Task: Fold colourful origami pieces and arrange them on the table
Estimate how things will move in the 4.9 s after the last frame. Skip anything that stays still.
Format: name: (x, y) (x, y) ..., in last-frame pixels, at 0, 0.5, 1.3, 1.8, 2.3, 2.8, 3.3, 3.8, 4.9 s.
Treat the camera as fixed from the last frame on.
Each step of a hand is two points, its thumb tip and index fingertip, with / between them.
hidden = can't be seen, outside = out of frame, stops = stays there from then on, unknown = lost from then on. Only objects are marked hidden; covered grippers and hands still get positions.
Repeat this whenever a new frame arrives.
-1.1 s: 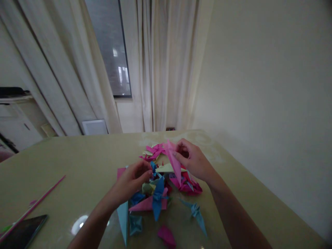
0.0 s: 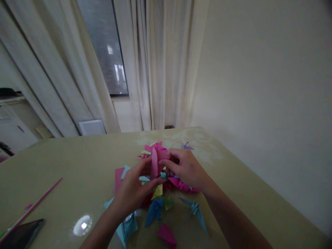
pink paper plane: (155, 164) (153, 164) (147, 175) (151, 179) stops
pink paper plane: (164, 156) (165, 156) (179, 144) (162, 155) (159, 155) (158, 162) (152, 167) (158, 160) (131, 169)
left hand: (161, 176)/(158, 162) (157, 171)/(160, 176) (145, 165)/(147, 158) (154, 170)/(158, 163) (151, 166)/(153, 175) (152, 172)/(151, 170) (144, 161)/(141, 166) (149, 166)/(151, 158) (128, 164)/(128, 160)
right hand: (160, 161)/(167, 168) (156, 164)/(176, 168) (183, 136)/(185, 147) (164, 151)/(166, 163) (164, 154)/(165, 158) (166, 155)/(163, 144) (166, 158)/(160, 153) (168, 152)/(167, 154) (173, 168)/(168, 164)

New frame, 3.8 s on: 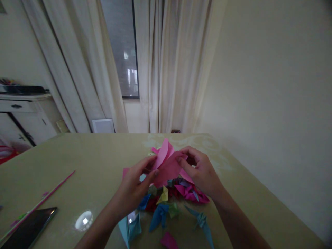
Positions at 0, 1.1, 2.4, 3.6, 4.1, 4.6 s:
pink paper plane: (167, 165) (138, 170) (140, 178) (157, 203) (151, 163) (128, 201)
pale green paper plane: hidden (171, 168) (150, 164) (137, 194) stops
pile of colourful origami: (163, 195) (163, 195) (163, 195) (163, 201) (167, 190) (145, 192)
left hand: (158, 169)/(159, 161) (136, 165)/(135, 160) (146, 165)/(147, 154) outside/(173, 214) (168, 182)/(167, 167) (139, 246)/(147, 206)
right hand: (177, 157)/(176, 160) (179, 174)/(174, 169) (178, 157)/(178, 152) (150, 173)/(150, 167) (195, 214)/(191, 179) (161, 177)/(160, 168)

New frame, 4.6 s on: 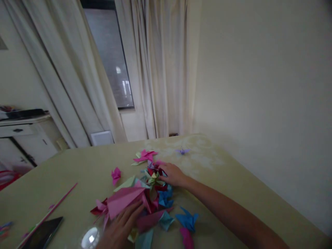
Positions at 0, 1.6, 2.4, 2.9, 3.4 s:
light blue paper plane: (145, 240) (145, 240) (145, 240) (145, 240) (201, 223)
pink paper plane: (124, 201) hidden (160, 195) (160, 195) (181, 192)
pale green paper plane: (126, 184) hidden hidden hidden (154, 193)
pile of colourful origami: (143, 194) (134, 195) (136, 188) (150, 189) (153, 190)
right hand: (158, 179)/(157, 170) (160, 243)/(146, 210) (179, 153)/(178, 146) (139, 178)/(137, 175) (189, 226)/(180, 188)

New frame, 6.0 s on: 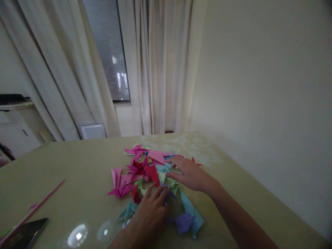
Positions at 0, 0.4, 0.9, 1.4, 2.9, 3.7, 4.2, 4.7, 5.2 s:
pink paper plane: (116, 178) (116, 178) (116, 178) (116, 178) (116, 178) (116, 178) (116, 178) (123, 191) (139, 218)
lavender paper plane: (166, 194) (162, 190) (165, 195) (156, 172) (153, 186) (142, 161) stops
red paper crane: (196, 163) (196, 163) (196, 163) (196, 163) (196, 163) (196, 163) (196, 163) (188, 165) (181, 167)
magenta paper pinwheel: (137, 151) (137, 151) (137, 151) (137, 151) (137, 151) (139, 150) (135, 150) (151, 184) (179, 205)
pale green paper pinwheel: hidden hidden hidden hidden hidden hidden (143, 151) (136, 149) (136, 149)
pile of colourful origami: (150, 181) (148, 173) (148, 173) (148, 173) (153, 184) (154, 184) (155, 173) (158, 180) (152, 182)
left hand: (168, 217)/(166, 211) (156, 222)/(161, 206) (157, 210)/(163, 200) (156, 187)/(157, 179) (147, 186)/(146, 165) (142, 152)/(140, 148) (136, 154)/(137, 150) (145, 217)/(147, 187) (178, 234)/(190, 215)
right hand: (165, 174)/(164, 162) (167, 176)/(165, 162) (166, 173)/(163, 159) (157, 180)/(156, 171) (165, 169)/(165, 158) unknown

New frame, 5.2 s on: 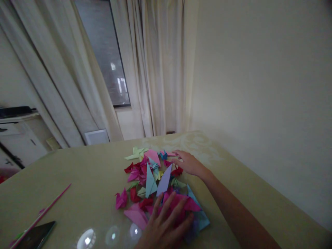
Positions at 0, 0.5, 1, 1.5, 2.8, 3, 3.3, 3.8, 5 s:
pink paper plane: (136, 216) (139, 205) stops
red paper crane: (183, 169) (175, 170) (173, 171) (171, 170) (174, 169) (174, 169) (174, 169) (183, 163) (202, 163)
lavender paper crane: (185, 224) (185, 224) (185, 224) (185, 224) (204, 167) (214, 168) (217, 168) stops
lavender paper crane: (169, 192) (169, 192) (169, 192) (169, 192) (190, 213) (186, 199) (179, 186) (174, 180) (201, 173)
magenta paper pinwheel: (179, 204) (139, 174) (139, 180) stops
pile of colourful origami: (153, 183) (142, 174) (137, 178) stops
left hand: (180, 234)/(191, 214) (148, 183)/(150, 171) (165, 191)/(171, 184) (157, 191)/(162, 190) (191, 229)/(193, 210) (183, 208)/(185, 197) (178, 188)/(178, 183) (178, 192)/(174, 184) outside/(207, 233)
right hand: (171, 161)/(170, 154) (179, 174)/(179, 169) (180, 178)/(179, 175) (178, 178)/(178, 180) (203, 164)/(206, 165) (213, 166)/(213, 164) (211, 156)/(210, 154) (190, 162)/(187, 161) (203, 168)/(200, 165)

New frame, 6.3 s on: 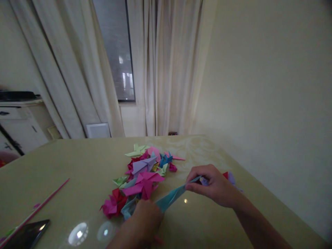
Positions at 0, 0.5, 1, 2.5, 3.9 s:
light blue paper plane: (171, 198) (194, 177) (196, 176) (182, 209) hidden
pink paper plane: (157, 239) (169, 214) (155, 178) (174, 193) hidden
left hand: (147, 246)/(158, 227) (167, 219)/(172, 218) (165, 171)/(163, 172) (176, 186)/(180, 179) (147, 183)/(147, 183)
right hand: (185, 187)/(188, 188) (201, 177)/(208, 179) (199, 163)/(197, 166) (178, 184)/(178, 188) outside

